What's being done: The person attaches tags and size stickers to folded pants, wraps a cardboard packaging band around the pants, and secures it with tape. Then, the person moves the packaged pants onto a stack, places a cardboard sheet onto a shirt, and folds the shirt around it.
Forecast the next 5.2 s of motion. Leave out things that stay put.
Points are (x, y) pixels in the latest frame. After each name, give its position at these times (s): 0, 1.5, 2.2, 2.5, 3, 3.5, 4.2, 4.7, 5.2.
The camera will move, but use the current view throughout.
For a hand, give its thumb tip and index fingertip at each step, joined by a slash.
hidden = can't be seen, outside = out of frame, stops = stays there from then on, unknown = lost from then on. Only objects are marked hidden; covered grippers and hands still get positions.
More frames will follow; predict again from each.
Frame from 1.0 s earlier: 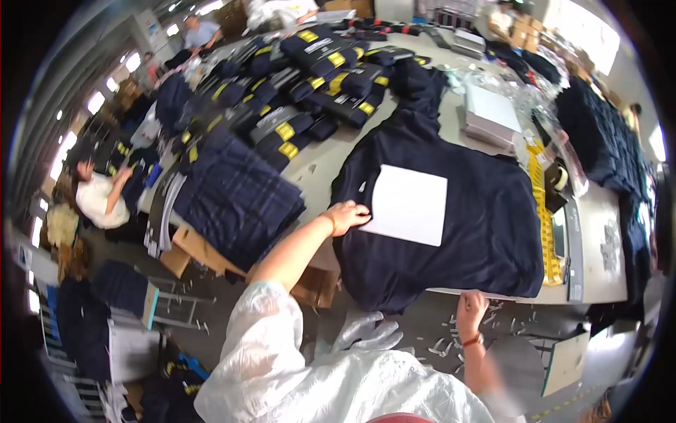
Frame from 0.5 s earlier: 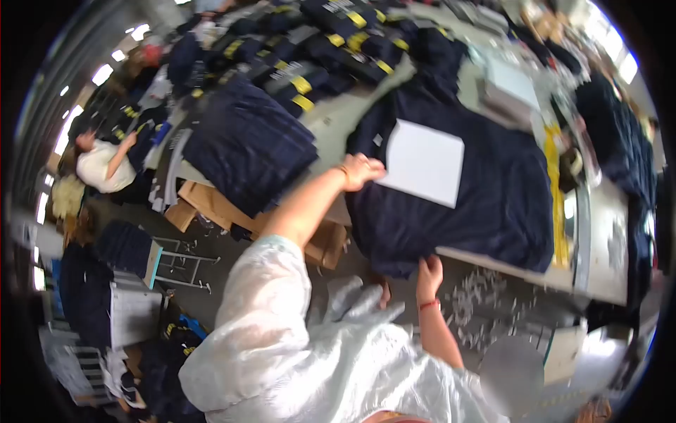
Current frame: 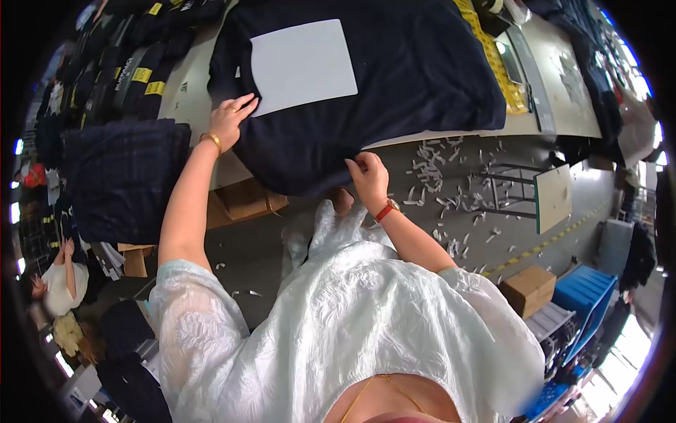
navy long-sleeved shirt: (364, 79) (361, 61) (365, 55) (375, 55) (397, 51) (382, 49) (330, 44) (337, 38) (353, 43)
left hand: (236, 120)/(257, 103) (239, 117)/(254, 100) (254, 90)/(255, 64) (351, 68)/(361, 55) (332, 48)/(329, 44) (393, 69)/(386, 49) (311, 72)/(293, 58) (288, 38)/(272, 14) (263, 42)/(264, 29)
right hand: (353, 167)/(361, 159) (360, 203)/(336, 196) (422, 96)/(421, 79) (488, 115)/(487, 102) (477, 34)/(475, 36) (497, 69)/(496, 65) outside outside outside

